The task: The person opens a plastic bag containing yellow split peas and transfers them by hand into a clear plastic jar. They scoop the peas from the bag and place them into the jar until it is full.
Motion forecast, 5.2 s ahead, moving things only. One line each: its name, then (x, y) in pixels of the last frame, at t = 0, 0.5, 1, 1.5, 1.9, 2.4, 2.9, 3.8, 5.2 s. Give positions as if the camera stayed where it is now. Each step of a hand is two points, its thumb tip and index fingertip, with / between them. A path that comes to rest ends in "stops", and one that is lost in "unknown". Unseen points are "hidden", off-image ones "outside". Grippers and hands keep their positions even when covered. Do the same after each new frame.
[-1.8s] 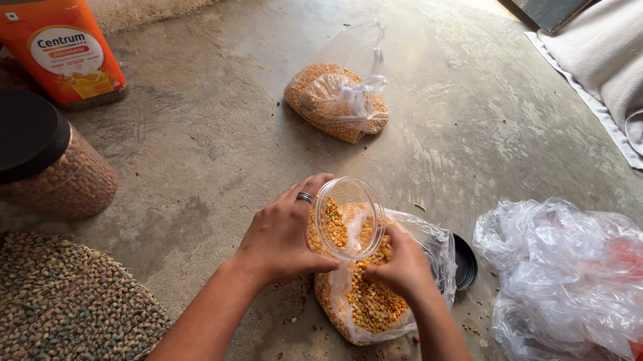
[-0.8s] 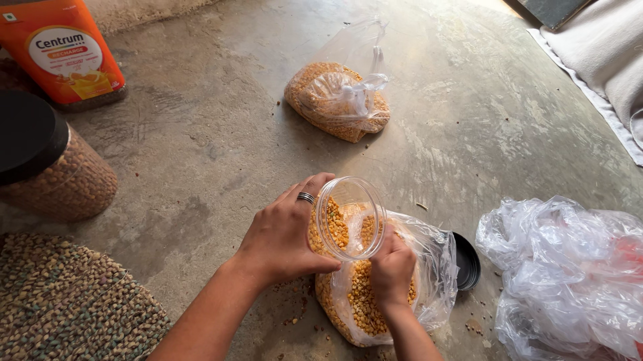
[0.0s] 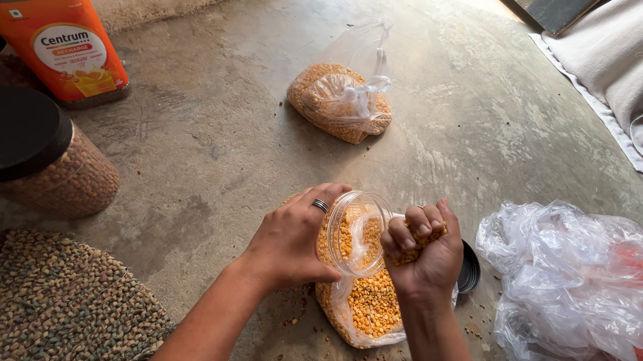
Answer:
clear plastic jar: (347, 234) (346, 240) (338, 214) (339, 214) (339, 214) (340, 214) (343, 214) (341, 213) (349, 231)
handful of yellow split peas: (418, 243) (372, 240) hidden hidden hidden hidden hidden hidden hidden
left hand: (346, 281)/(345, 185) (339, 281)/(353, 192) (341, 269)/(320, 174) (341, 267)/(319, 166) (340, 269)/(321, 169) (341, 267)/(321, 167) (343, 267)/(321, 168) (343, 266)/(322, 167) (347, 277)/(346, 182)
right hand: (443, 200)/(435, 230) (402, 209)/(388, 241) (418, 205)/(417, 231) (343, 294)/(341, 261) (345, 300)/(344, 268) (357, 302)/(353, 282) (362, 266)/(360, 248) (364, 244)/(367, 251) (442, 201)/(420, 215)

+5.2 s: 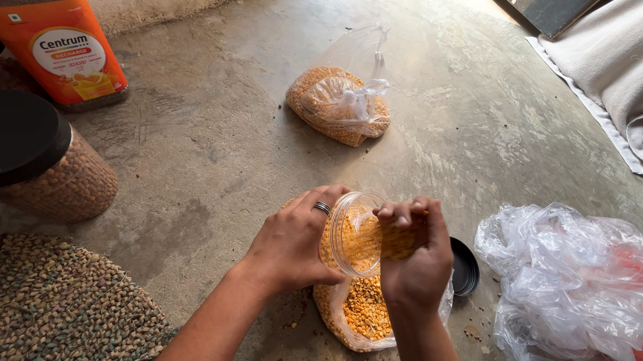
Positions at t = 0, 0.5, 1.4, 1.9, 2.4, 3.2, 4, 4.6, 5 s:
clear plastic jar: (348, 234) (347, 230) (346, 222) (348, 223) (350, 222) (349, 237) (349, 238) (339, 218) (339, 218)
left hand: (346, 279)/(345, 185) (344, 281)/(341, 181) (341, 275)/(330, 175) (343, 274)/(330, 177) (344, 275)/(330, 177) (343, 284)/(346, 191) (343, 284)/(348, 188) (338, 274)/(319, 174) (338, 275)/(317, 170)
right hand: (440, 204)/(418, 218) (444, 196)/(433, 219) (380, 242)/(383, 230) (352, 256)/(361, 251) (396, 227)/(381, 246) (441, 210)/(447, 222) (435, 207)/(422, 237) (388, 243)/(393, 254) (357, 330)/(378, 266)

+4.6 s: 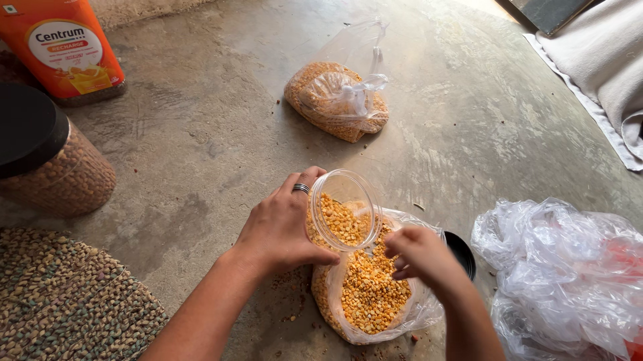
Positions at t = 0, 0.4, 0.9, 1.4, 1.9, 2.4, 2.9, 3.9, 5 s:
clear plastic jar: (338, 213) (337, 212) (338, 221) (337, 214) (341, 215) (345, 216) (348, 220) (362, 242) (308, 184)
left hand: (336, 268)/(318, 168) (337, 269)/(315, 165) (338, 279)/(318, 173) (339, 270)/(317, 168) (342, 271)/(321, 169) (344, 270)/(327, 170) (346, 273)/(330, 172) (353, 288)/(366, 192) (338, 222)/(287, 151)
right hand: (386, 237)/(391, 248) (355, 323)/(376, 260) (348, 331)/(386, 268) (340, 290)/(347, 257) (357, 269)/(366, 248) (352, 263)/(355, 268) (423, 225)/(411, 251) (458, 210)/(437, 235) (458, 211)/(454, 235)

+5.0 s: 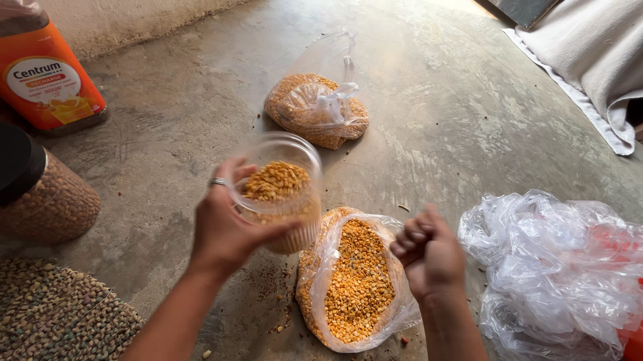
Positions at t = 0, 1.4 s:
clear plastic jar: (280, 193) (274, 205)
left hand: (306, 227)/(256, 164) (315, 274)/(301, 226)
right hand: (430, 208)/(426, 231) (324, 281)/(329, 271)

